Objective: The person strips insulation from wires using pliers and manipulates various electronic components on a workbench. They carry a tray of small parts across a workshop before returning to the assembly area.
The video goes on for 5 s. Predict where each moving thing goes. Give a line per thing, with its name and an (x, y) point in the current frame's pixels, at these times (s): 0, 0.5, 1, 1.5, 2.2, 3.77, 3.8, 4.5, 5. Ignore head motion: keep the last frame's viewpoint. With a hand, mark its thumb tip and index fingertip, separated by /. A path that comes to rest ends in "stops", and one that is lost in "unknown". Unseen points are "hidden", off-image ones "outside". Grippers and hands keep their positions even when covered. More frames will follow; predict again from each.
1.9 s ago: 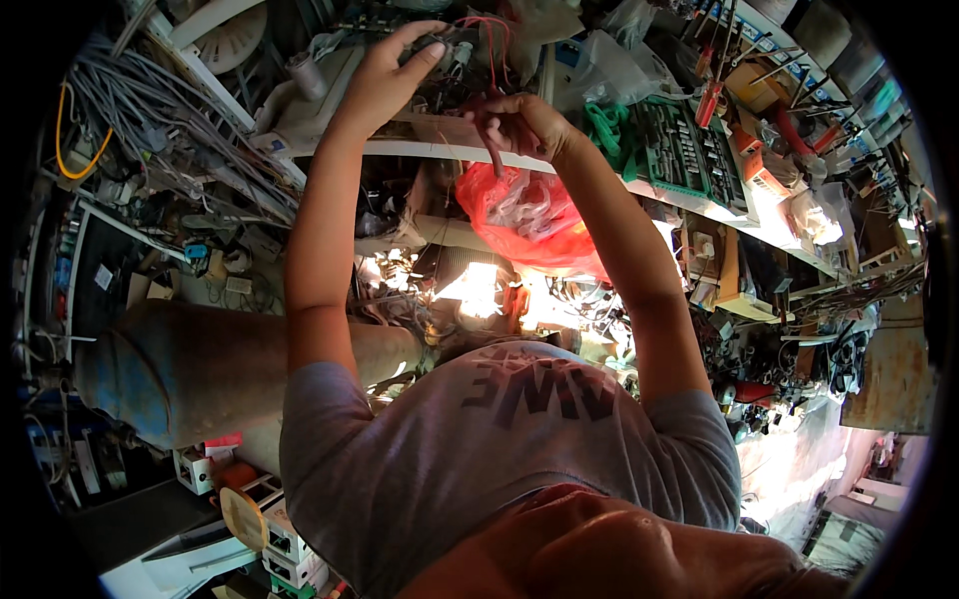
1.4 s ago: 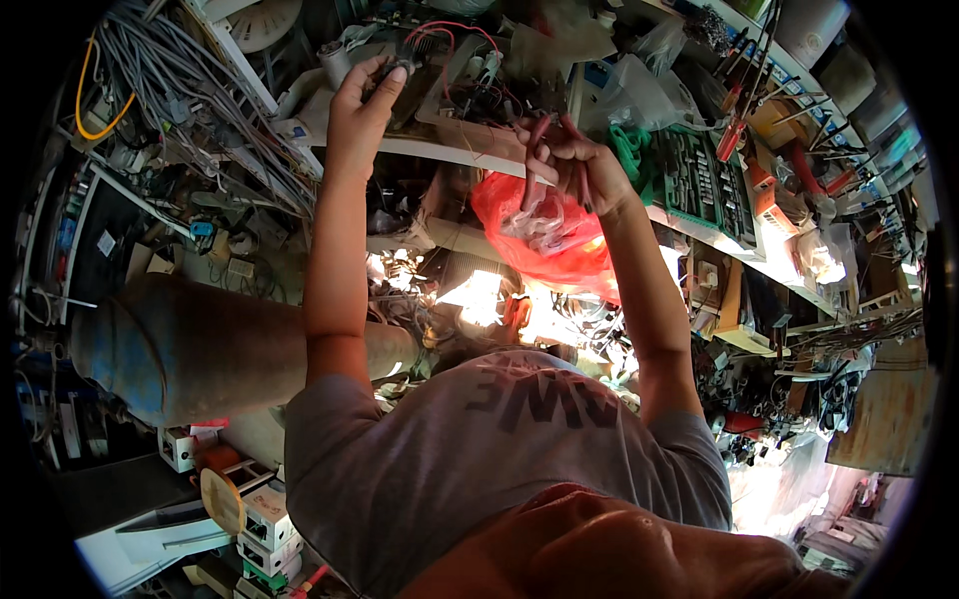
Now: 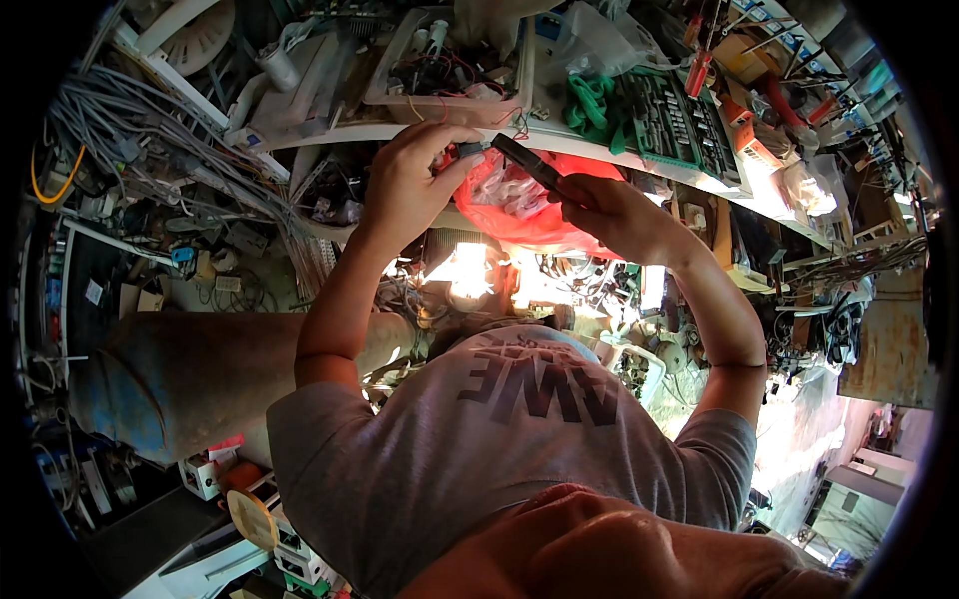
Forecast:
red-handled pliers: (539, 171) (587, 246) (625, 297) (688, 148) (512, 115) (532, 133) (531, 133) (540, 130) (553, 142)
small black component with red wires: (468, 150) (515, 233) (554, 263) (411, 88) (348, 170) (372, 4) (376, 6) (450, 35) (490, 109)
left hand: (474, 160)/(473, 132) (506, 237)/(504, 214) (528, 267)/(525, 256) (436, 84)/(425, 95) (367, 156)/(379, 159) (383, 12)/(385, 2) (385, 10)/outside (471, 37)/(461, 31) (505, 113)/(495, 94)
right hand: (568, 207)/(559, 189) (626, 292)/(622, 263) (657, 319)/(665, 289) (690, 172)/(678, 173) (528, 133)/(506, 131) (545, 169)/(520, 156) (544, 168)/(520, 155) (548, 163)/(525, 155) (566, 178)/(558, 172)

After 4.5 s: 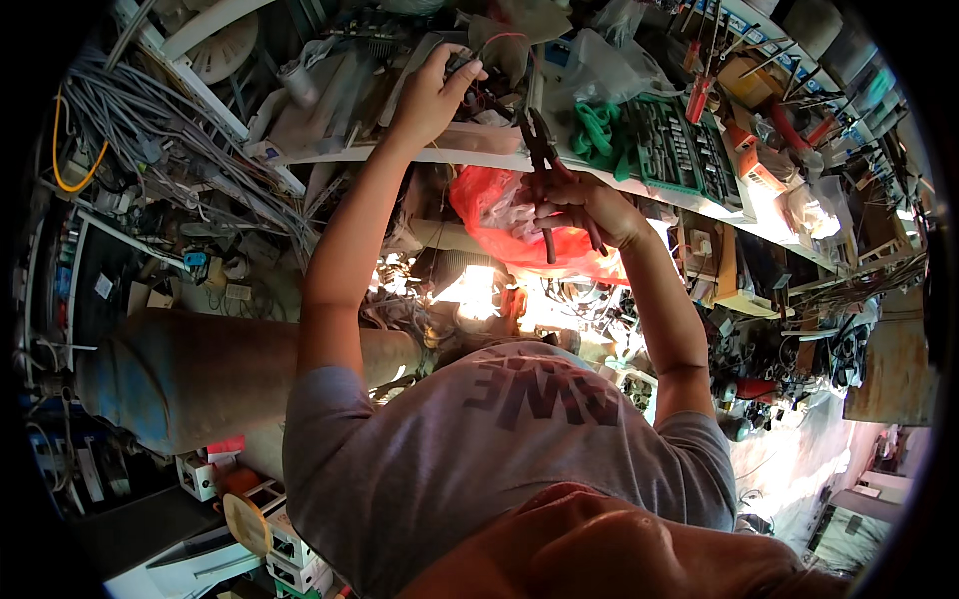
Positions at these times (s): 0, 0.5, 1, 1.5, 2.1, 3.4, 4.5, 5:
red-handled pliers: (544, 157) (556, 168) (561, 180) (585, 283) (635, 358) (611, 94) (509, 99) (515, 103)
small black component with red wires: (460, 63) (495, 136) (503, 158) (530, 261) (582, 339) hidden hidden hidden
gray cylindrical capacitor: (298, 84) (298, 84) (298, 84) (298, 84) (298, 84) (298, 84) (260, 94) (249, 137)
left hand: (479, 66)/(470, 60) (509, 141)/(500, 122) (516, 168)/(510, 150) (525, 275)/(501, 261) (548, 347)/(539, 326) (391, 124)/(401, 129) (263, 83)/(247, 92) (264, 125)/(246, 138)
right hand: (550, 189)/(529, 181) (566, 203)/(559, 198) (588, 216)/(582, 206) (611, 322)/(616, 299) (666, 403)/(664, 360) (609, 119)/(606, 127) (515, 113)/(494, 107) (517, 116)/(496, 111)

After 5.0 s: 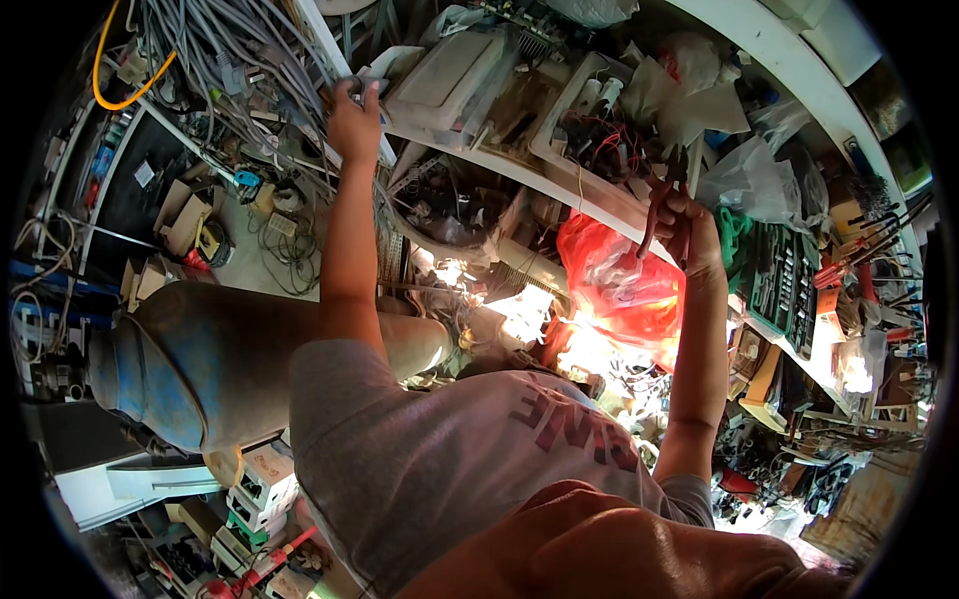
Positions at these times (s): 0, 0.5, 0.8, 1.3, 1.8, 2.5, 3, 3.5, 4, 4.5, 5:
red-handled pliers: (673, 184) (670, 180) (669, 184) (668, 178) (665, 178) (666, 179) (668, 180) (669, 178) (670, 180) (677, 204) (688, 313)
flat whitish plastic lid: (448, 82) (450, 82) (448, 79) (515, 109) (541, 130) stops
clear plastic compartment box with hinged lid: (470, 103) (470, 103) (470, 103) (470, 103) (470, 103) (471, 74) (456, 83) (463, 77) stops
left hand: (380, 84)/(352, 90) (405, 96)/(413, 125) (401, 94)/(409, 116) (483, 121)/(468, 138) (454, 134)/(437, 127) (465, 100)/(457, 89) (368, 62)/(358, 72) (442, 86)/(425, 66) (463, 63)/(464, 59) (524, 69)/(527, 64) (581, 148)/(589, 139)
right hand: (671, 201)/(649, 181) (668, 201)/(647, 180) (666, 199)/(645, 179) (667, 200)/(645, 180) (666, 200)/(643, 181) (663, 200)/(643, 180) (664, 199)/(643, 180) (665, 200)/(644, 180) (664, 200)/(647, 181) (680, 245)/(657, 208) (677, 353)/(662, 316)

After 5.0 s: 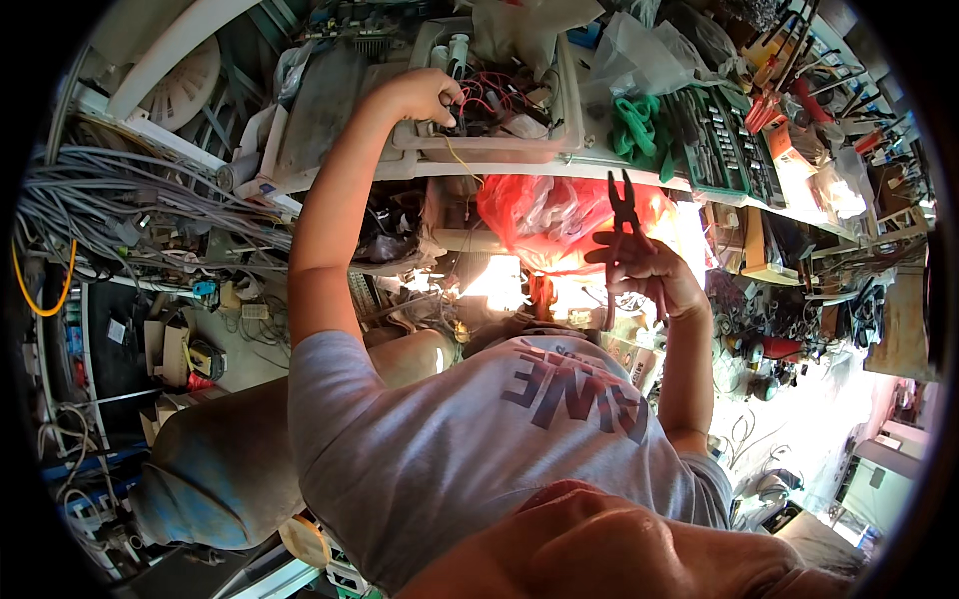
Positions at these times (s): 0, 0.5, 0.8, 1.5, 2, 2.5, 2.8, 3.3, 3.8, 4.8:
red-handled pliers: (626, 222) (689, 269) (683, 260) (610, 251) (624, 260) (638, 290) (663, 361) (701, 404) (723, 408) (522, 99)
small black component with red wires: (451, 105) (442, 56) (504, 120) (576, 223) (585, 235) (588, 265) (606, 354) (655, 411) (686, 417) (419, 305)
left hand: (452, 116)/(456, 104) (433, 34)/(446, 43) (499, 99)/(523, 96) (593, 236)/(588, 212) (602, 247)/(595, 219) (601, 282)/(586, 272) (614, 370)/(582, 353) (641, 425)/(629, 401) (643, 407)/(633, 395) (443, 306)/(428, 292)
right hand: (632, 267)/(604, 237) (684, 287)/(666, 264) (677, 278)/(657, 262) (620, 286)/(612, 269) (631, 290)/(625, 283) (647, 316)/(652, 305) (686, 388)/(688, 378) (724, 430)/(720, 405) (738, 432)/(741, 410) (518, 80)/(494, 95)

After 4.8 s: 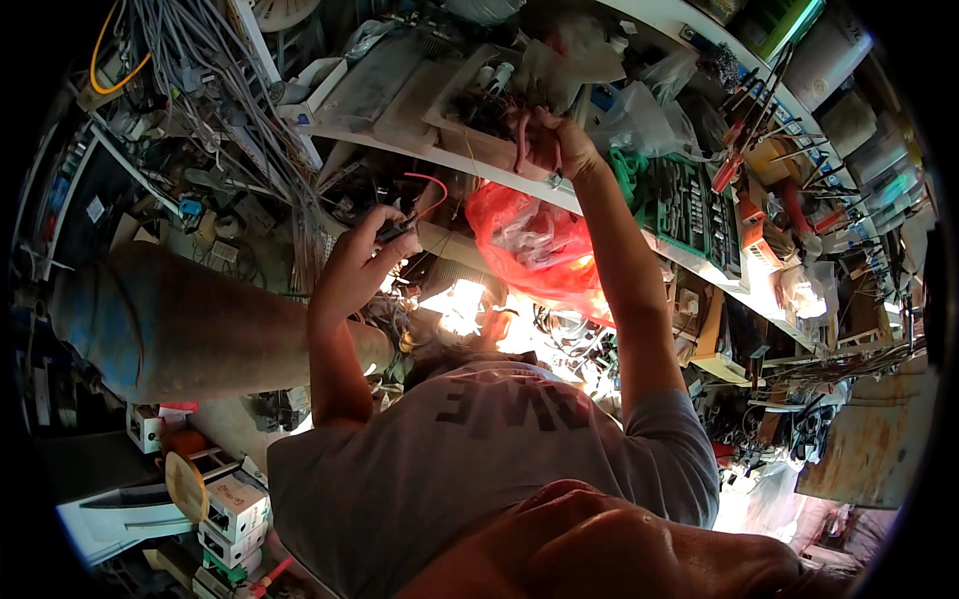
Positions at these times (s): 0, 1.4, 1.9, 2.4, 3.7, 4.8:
red-handled pliers: (535, 123) (517, 237) (520, 243) (564, 294) (642, 416) (636, 355)
small black component with red wires: (394, 231) (460, 212) (469, 223) (516, 268) (595, 392) (595, 313)
left hand: (413, 236)/(405, 225) (477, 216)/(469, 204) (483, 230)/(472, 213) (512, 280)/(500, 268) (564, 373)/(556, 355) (561, 300)/(555, 284)
right hand: (537, 107)/(514, 113) (525, 268)/(518, 263) (529, 281)/(527, 273) (579, 329)/(587, 319) (660, 449)/(660, 418) (649, 392)/(646, 366)

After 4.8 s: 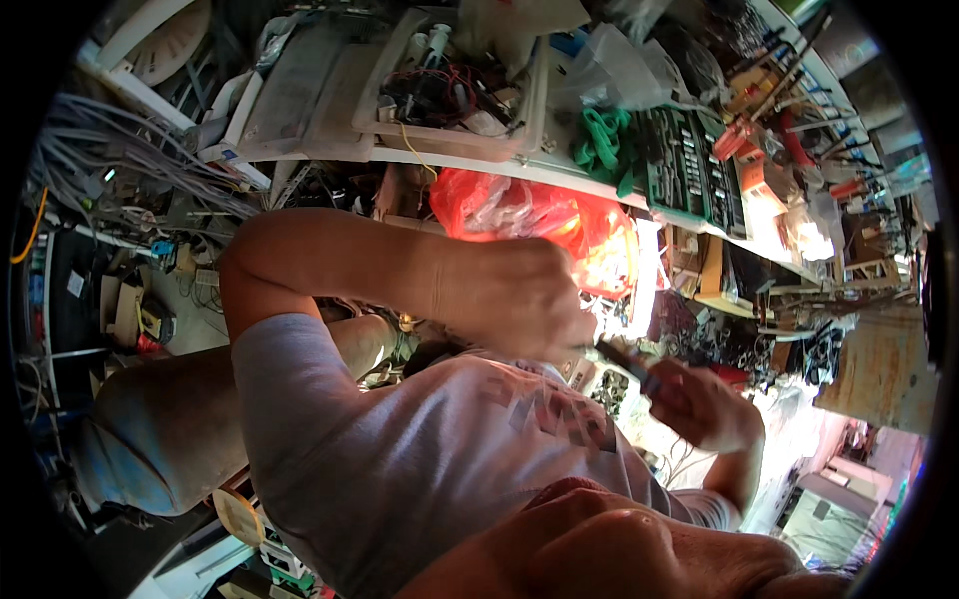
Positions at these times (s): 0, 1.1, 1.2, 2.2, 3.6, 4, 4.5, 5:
red-handled pliers: (637, 370) (608, 340) (607, 342) (593, 351) (611, 458) (723, 447) (623, 258) (508, 140)
small black component with red wires: (586, 347) (532, 295) (531, 298) (532, 312) hidden hidden (383, 92) (316, 116)
left hand: (547, 336)/(537, 320) (541, 325)/(529, 298) (540, 329)/(527, 302) (544, 343)/(514, 326) (519, 434)/(509, 438) (433, 286)/(432, 275) (414, 80)/(403, 106) (336, 96)/(348, 92)
right hand: (652, 410)/(648, 381) (625, 368)/(627, 374) (623, 371)/(623, 378) (611, 383)/(601, 377) (639, 472)/(644, 448) (723, 447)/(729, 429) (623, 283)/(611, 285) (511, 154)/(478, 142)

